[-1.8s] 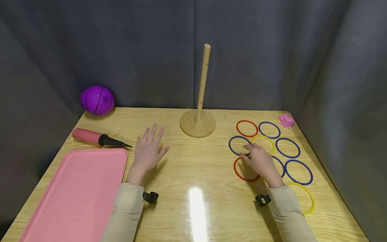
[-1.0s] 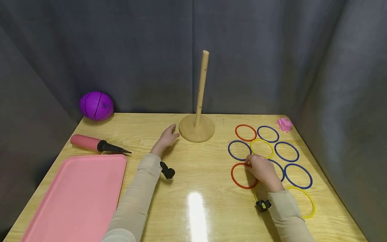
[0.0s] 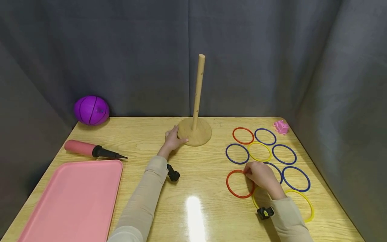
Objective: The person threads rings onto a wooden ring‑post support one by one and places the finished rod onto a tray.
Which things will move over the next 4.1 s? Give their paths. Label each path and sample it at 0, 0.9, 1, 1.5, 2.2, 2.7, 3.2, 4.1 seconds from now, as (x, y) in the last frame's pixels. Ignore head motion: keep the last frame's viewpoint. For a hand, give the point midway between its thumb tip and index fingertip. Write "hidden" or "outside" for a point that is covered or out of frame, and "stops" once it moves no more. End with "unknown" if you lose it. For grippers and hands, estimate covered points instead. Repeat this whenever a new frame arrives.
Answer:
wooden ring post with round base: (196, 116) (197, 120) (197, 120) (197, 127) (196, 138) (195, 144) (194, 151) (192, 161)
red plastic ring: (240, 184) (241, 185) (241, 185) (238, 184) (233, 171) (230, 161) (225, 150) (216, 122)
left hand: (185, 131) (185, 133) (185, 134) (184, 139) (182, 147) (181, 153) (180, 159) (177, 170)
right hand: (243, 171) (245, 172) (245, 172) (243, 171) (238, 161) (237, 152) (233, 141) (227, 114)

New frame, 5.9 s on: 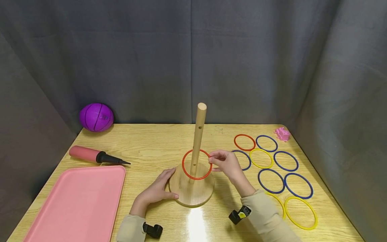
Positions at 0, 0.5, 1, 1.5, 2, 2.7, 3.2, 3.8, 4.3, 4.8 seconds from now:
red plastic ring: (197, 165) (193, 176) (194, 179) stops
blue plastic ring: (239, 161) (239, 161) (239, 161) (239, 161) (239, 161) (239, 160) (237, 162) (233, 159) (226, 138) (222, 119)
right hand: (209, 156) (204, 166) (203, 169) (209, 164) (231, 148) (239, 149) (240, 152) (239, 149) (235, 133) (232, 116)

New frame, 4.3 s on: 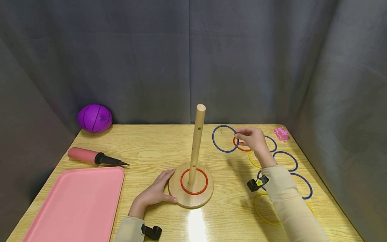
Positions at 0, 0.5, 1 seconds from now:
blue plastic ring: (226, 138) (221, 120) (221, 106)
right hand: (234, 134) (232, 117) (232, 107)

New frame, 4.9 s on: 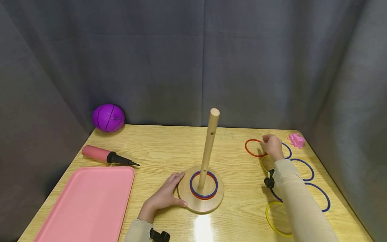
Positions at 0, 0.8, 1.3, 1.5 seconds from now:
red plastic ring: (256, 148) (249, 153) (239, 144) (235, 136)
right hand: (259, 139) (253, 148) (246, 137) (243, 132)

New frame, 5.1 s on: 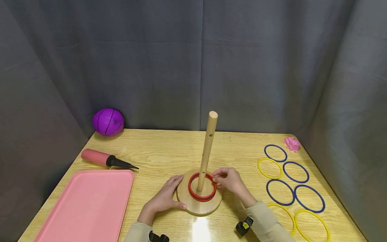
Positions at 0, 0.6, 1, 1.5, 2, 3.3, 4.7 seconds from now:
yellow plastic ring: (280, 220) (280, 220) (280, 220) (279, 220) (277, 221) (240, 170) (212, 140)
right hand: (213, 174) (232, 172) (248, 179) (258, 196) (261, 200) (244, 156) (226, 134)

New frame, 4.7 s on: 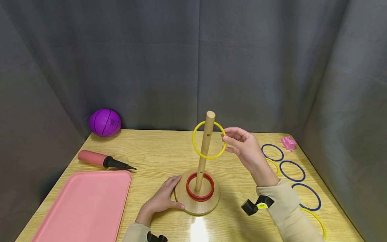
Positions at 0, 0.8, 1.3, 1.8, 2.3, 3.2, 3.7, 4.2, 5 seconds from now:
yellow plastic ring: (209, 140) (203, 168) (202, 183) stops
yellow plastic ring: (267, 167) (267, 167) (267, 167) (267, 167) (267, 167) (267, 167) (265, 168) (259, 170) (245, 153)
right hand: (223, 134) (213, 161) (212, 172) (211, 174) (220, 165) (261, 151) (264, 159) (261, 162) (250, 145)

